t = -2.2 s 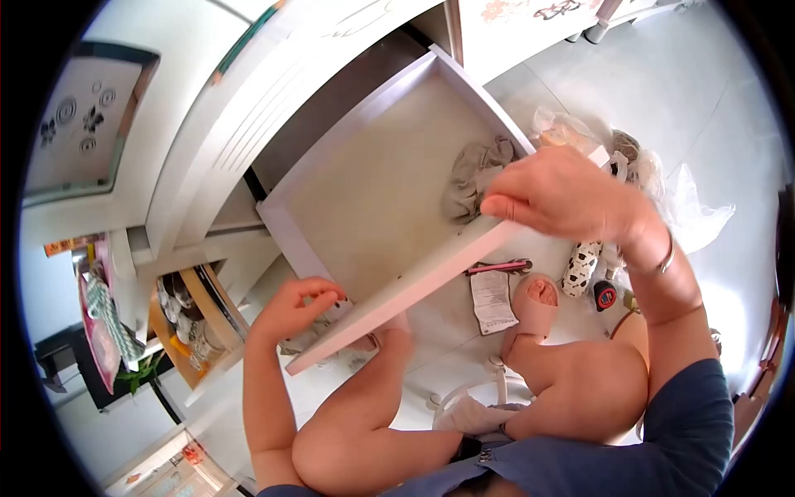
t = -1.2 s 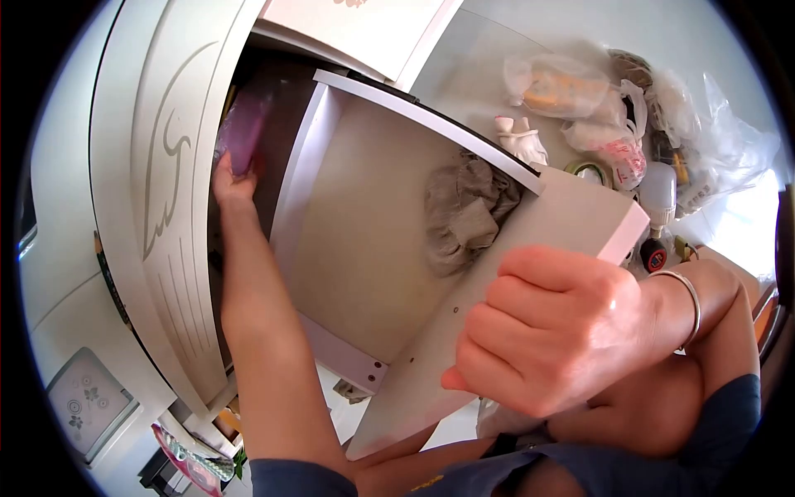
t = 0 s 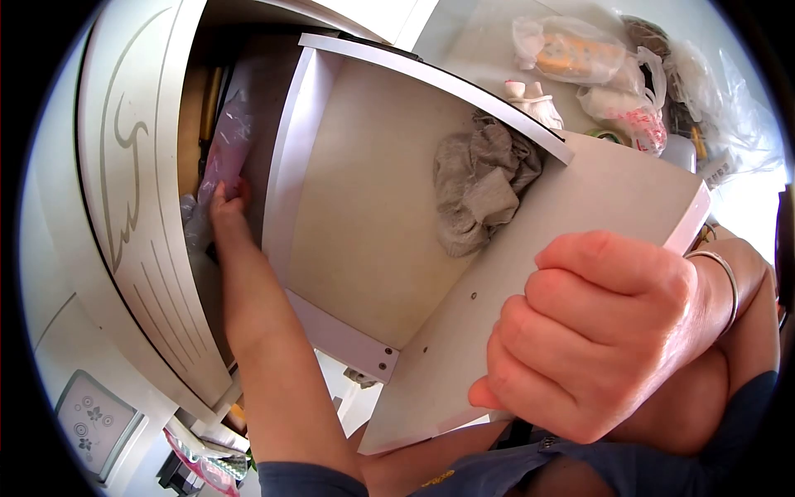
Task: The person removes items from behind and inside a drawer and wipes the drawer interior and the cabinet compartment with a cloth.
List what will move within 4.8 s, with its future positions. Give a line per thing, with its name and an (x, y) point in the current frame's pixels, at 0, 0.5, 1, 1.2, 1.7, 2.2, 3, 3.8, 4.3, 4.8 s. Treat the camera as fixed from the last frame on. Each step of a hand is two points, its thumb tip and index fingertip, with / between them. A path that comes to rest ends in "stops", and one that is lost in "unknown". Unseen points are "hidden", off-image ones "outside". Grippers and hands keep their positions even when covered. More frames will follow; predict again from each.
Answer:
pink pack in clear plastic bag: (227, 152) (190, 190) (234, 287) (270, 323) (322, 394) (768, 165) (650, 89) stops
left hand: (217, 178)/(225, 178) (180, 217)/(178, 214) (208, 305)/(216, 294) (228, 326)/(240, 312) (284, 379)/(314, 358) outside/(431, 484) (482, 228)/(499, 203) (236, 168)/(224, 161) (254, 153)/(242, 143) (251, 213)/(242, 207)
right hand: (456, 358)/(535, 328) (465, 351)/(531, 333) (504, 358)/(557, 370) (494, 378)/(565, 383) (476, 457)/outside unknown

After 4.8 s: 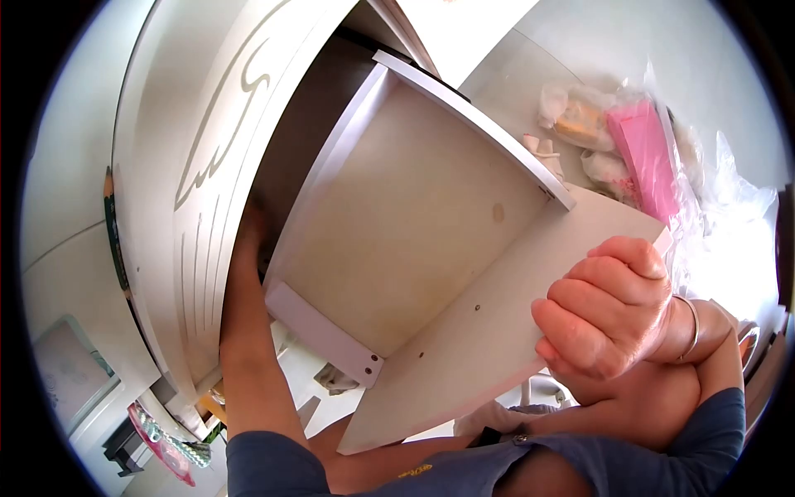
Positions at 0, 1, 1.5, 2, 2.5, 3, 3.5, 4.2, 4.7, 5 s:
gray cloth: hidden hidden (230, 179) (238, 190) (232, 188) hidden hidden hidden (252, 243) (228, 209)
left hand: (255, 202)/(247, 193) (295, 51)/(292, 53) (253, 196)/(245, 179) (231, 205)/(226, 199) (237, 205)/(235, 207) (222, 186)/(212, 179) (223, 184)/(217, 176) (223, 180)/(216, 172) (259, 215)/(259, 214) (229, 196)/(217, 194)
right hand: (546, 317)/(565, 310) (540, 322)/(556, 303) (548, 335)/(560, 312) (550, 330)/(559, 310) (543, 338)/(560, 307) (543, 344)/(558, 306) (543, 344)/(561, 313) (531, 353)/(550, 312) (541, 347)/(556, 309) (540, 351)/(553, 310)

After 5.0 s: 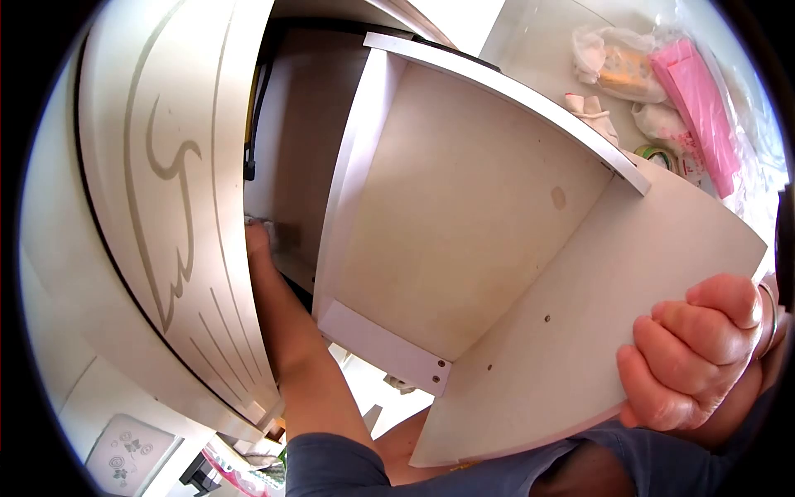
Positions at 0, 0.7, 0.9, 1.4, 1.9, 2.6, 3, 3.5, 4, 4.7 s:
gray cloth: (263, 231) hidden hidden hidden (293, 77) (293, 67) (296, 56) (336, 39) (316, 78) (297, 95)
left hand: (261, 219)/(248, 220) (250, 210)/(244, 211) (253, 208)/(250, 211) (310, 247)/(310, 253) (316, 85)/(312, 77) (310, 56)/(299, 63) (269, 47)/(251, 44) (347, 44)/(331, 33) (287, 87)/(281, 61) (314, 83)/(307, 65)
right hand: (617, 407)/(637, 356) (609, 406)/(634, 357) (619, 390)/(641, 356) (627, 364)/(652, 358) (647, 355)/(666, 361) (627, 392)/(648, 352) (630, 387)/(643, 352) (645, 349)/(664, 362) (650, 366)/(664, 365) (643, 346)/(660, 358)

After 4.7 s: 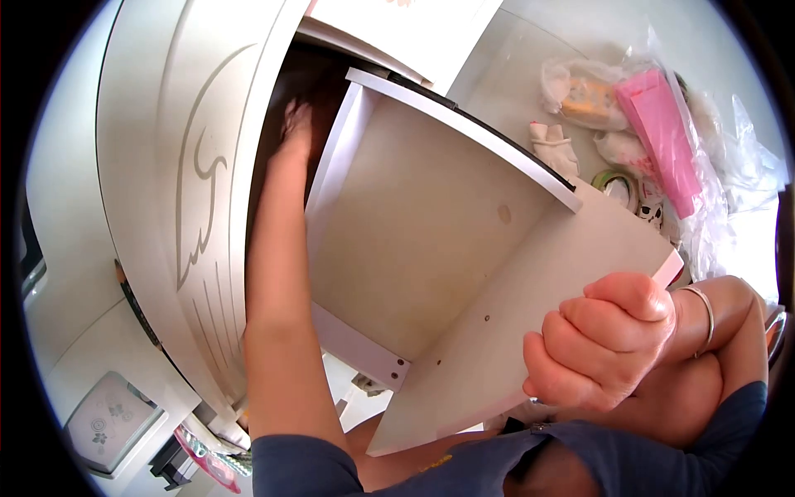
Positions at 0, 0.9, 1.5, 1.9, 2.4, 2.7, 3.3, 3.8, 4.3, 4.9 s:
gray cloth: (291, 112) (263, 219) outside outside (433, 427) (441, 423) (441, 423) hidden hidden hidden
off-white cloth: (366, 384) (366, 384) (366, 384) (366, 384) (366, 384) (374, 381) outside (319, 455) (389, 211) (356, 350)
left hand: (306, 100)/(302, 82) (245, 221)/(247, 211) outside/(333, 491) outside (434, 414)/(427, 406) (386, 370)/(371, 367) outside (369, 469)/(350, 455) (389, 453)/(379, 436) (367, 461)/(348, 448)
right hand: (554, 335)/(567, 344) (549, 379)/(561, 385) (658, 433)/(658, 415) outside (502, 495)/(504, 482) (532, 465)/(537, 449) outside (309, 478)/(362, 439) (422, 235)/(401, 176) (400, 331)/(388, 330)

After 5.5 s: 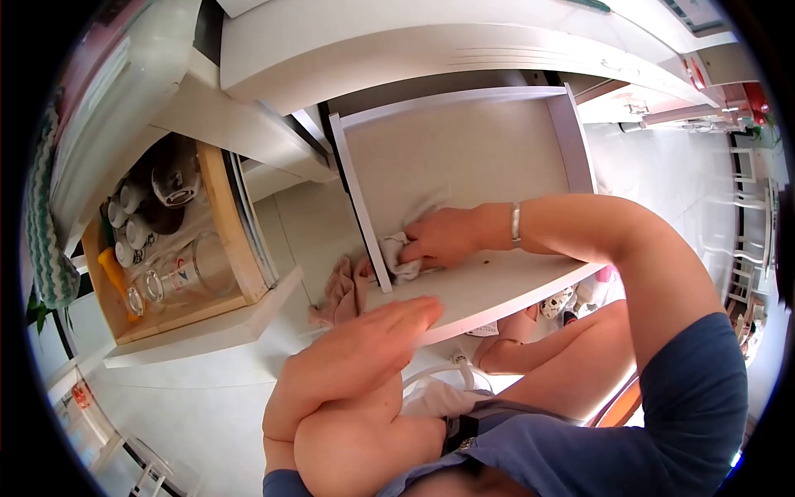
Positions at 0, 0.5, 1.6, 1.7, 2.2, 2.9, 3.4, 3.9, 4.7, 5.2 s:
off-white cloth: (405, 246) (548, 199) (452, 206) (406, 145) (374, 134) (535, 143) (553, 174) (502, 228) (506, 186) (415, 219)
left hand: (413, 368)/(440, 313) (422, 370)/(441, 323) (429, 370)/(448, 301) (391, 322)/(416, 288) (434, 253)/(428, 241) (430, 255)/(429, 232) (431, 247)/(431, 229) (402, 214)/(410, 187) (333, 216)/(340, 190) (327, 207)/(331, 183)
right hand: (423, 262)/(405, 253) (542, 212)/(550, 203) (447, 205)/(450, 188) (415, 165)/(415, 148) (382, 168)/(369, 151) (532, 144)/(532, 140) (553, 168)/(550, 163) (494, 238)/(485, 224) (497, 186)/(494, 178) (411, 225)/(423, 223)

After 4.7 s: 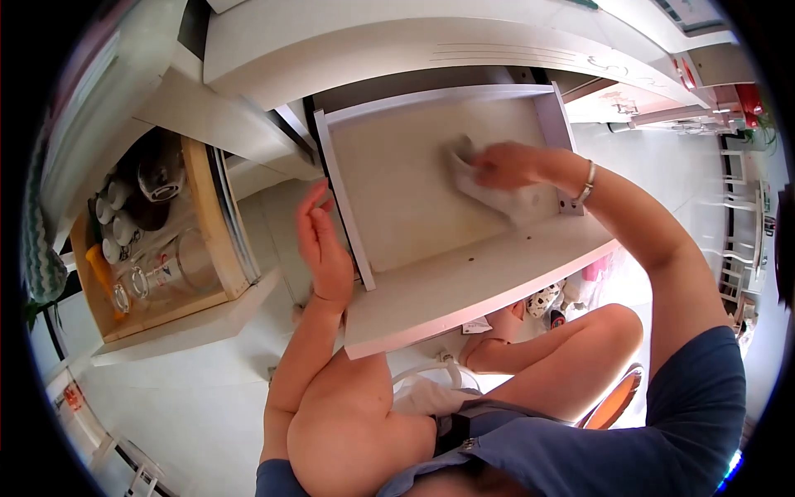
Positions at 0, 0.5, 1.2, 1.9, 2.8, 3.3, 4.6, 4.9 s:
off-white cloth: (491, 184) (398, 216) (393, 139) (701, 319) (448, 106) (381, 38) (443, 42) (409, 16)
left hand: (315, 212)/(323, 186) (310, 203)/(315, 179) (311, 202)/(321, 180) (336, 256)/(343, 229) (439, 142)/(437, 98) (384, 47)/(371, 56) (444, 43)/(429, 43) (405, 22)/(388, 21)
right hand: (482, 183)/(479, 176) (394, 222)/(406, 220) (410, 169)/(407, 146) (705, 295)/(705, 293) (604, 252)/(604, 244) (609, 246)/(609, 239) (613, 240)/(603, 226) (613, 242)/(602, 225)

